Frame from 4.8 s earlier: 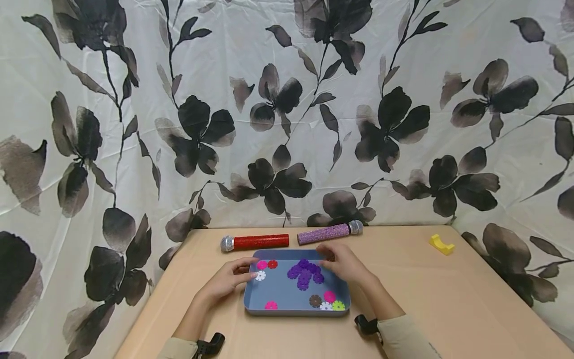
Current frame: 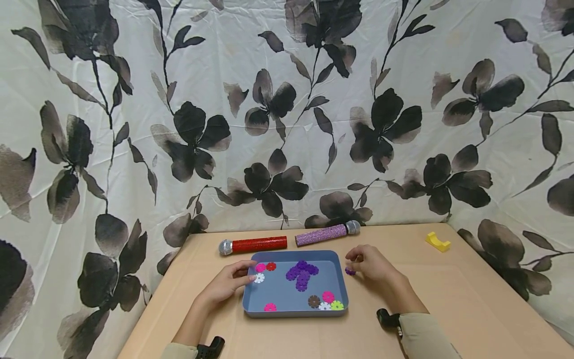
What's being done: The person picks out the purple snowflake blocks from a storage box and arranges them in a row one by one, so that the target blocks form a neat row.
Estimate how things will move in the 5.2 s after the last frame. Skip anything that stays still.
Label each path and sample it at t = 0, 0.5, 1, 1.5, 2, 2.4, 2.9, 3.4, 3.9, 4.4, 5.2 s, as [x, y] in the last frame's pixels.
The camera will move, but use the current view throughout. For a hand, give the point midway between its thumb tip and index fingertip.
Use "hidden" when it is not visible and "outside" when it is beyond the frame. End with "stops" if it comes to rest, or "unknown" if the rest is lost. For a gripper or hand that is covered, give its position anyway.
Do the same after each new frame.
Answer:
purple snowflake block: [301, 281] [301, 281] [301, 281] [301, 281] [301, 281] [302, 281] [302, 280] [320, 265] [337, 253] [350, 253] [358, 264]
right hand: [346, 264] [333, 244] [307, 248] [297, 260] [296, 275] [297, 282] [299, 281] [317, 267] [335, 256] [349, 254] [358, 267]

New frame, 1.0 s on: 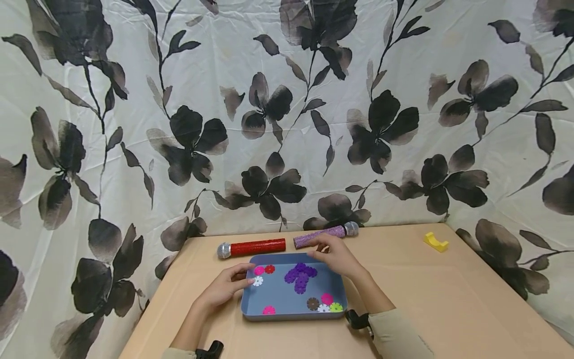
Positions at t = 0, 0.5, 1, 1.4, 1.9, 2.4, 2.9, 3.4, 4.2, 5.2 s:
purple snowflake block: [300, 283] [300, 283] [300, 283] [301, 284] [301, 282] [318, 267] [336, 255] [348, 255] [357, 265] [358, 270]
right hand: [305, 251] [296, 263] [294, 278] [295, 285] [298, 284] [315, 269] [333, 258] [348, 256] [357, 268] [357, 273]

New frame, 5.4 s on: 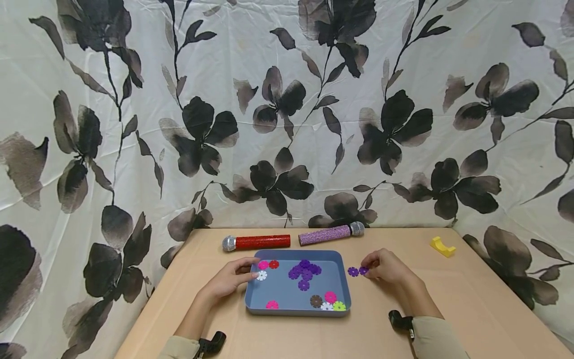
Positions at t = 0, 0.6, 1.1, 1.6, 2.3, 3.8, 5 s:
purple snowflake block: [303, 285] [303, 285] [303, 285] [303, 285] [303, 285] [304, 289] [332, 257]
right hand: [363, 272] [352, 246] [326, 251] [307, 265] [299, 284] [302, 293] [329, 259]

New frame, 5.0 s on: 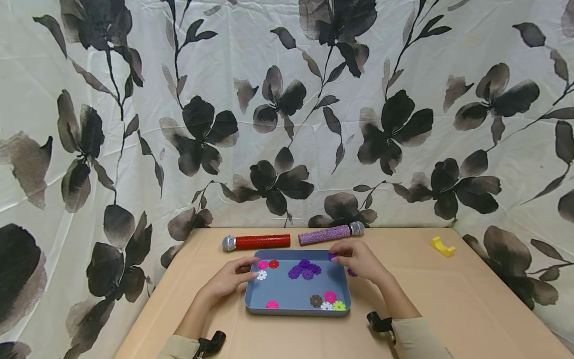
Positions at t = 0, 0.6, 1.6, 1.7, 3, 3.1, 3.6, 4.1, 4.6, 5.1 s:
purple snowflake block: [332, 256] [348, 250] [370, 255] [373, 258] [375, 269] stops
right hand: [329, 259] [347, 252] [370, 257] [373, 259] [374, 273] [374, 273] [372, 259] [361, 246] [326, 255] [312, 263]

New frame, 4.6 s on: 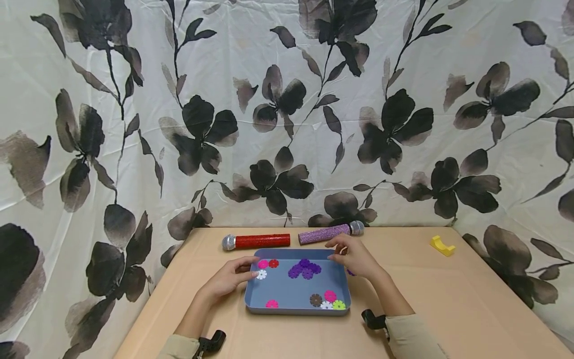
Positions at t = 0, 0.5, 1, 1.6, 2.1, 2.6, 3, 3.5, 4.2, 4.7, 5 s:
purple snowflake block: [308, 273] [308, 273] [308, 273] [308, 273] [307, 274] [309, 274] [317, 265] [338, 251] [358, 252] [370, 254] [375, 256]
right hand: [326, 255] [312, 262] [307, 268] [304, 272] [305, 276] [306, 276] [314, 265] [335, 252] [358, 253] [371, 254] [377, 256]

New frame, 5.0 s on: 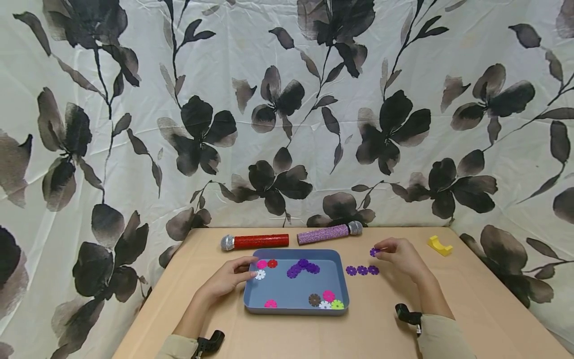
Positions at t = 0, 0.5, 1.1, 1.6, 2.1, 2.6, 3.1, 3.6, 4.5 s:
purple snowflake block: [374, 252] [382, 259] [385, 268] stops
right hand: [375, 253] [384, 260] [387, 269] [387, 270] [387, 264] [378, 247] [353, 242] [324, 251] [307, 263]

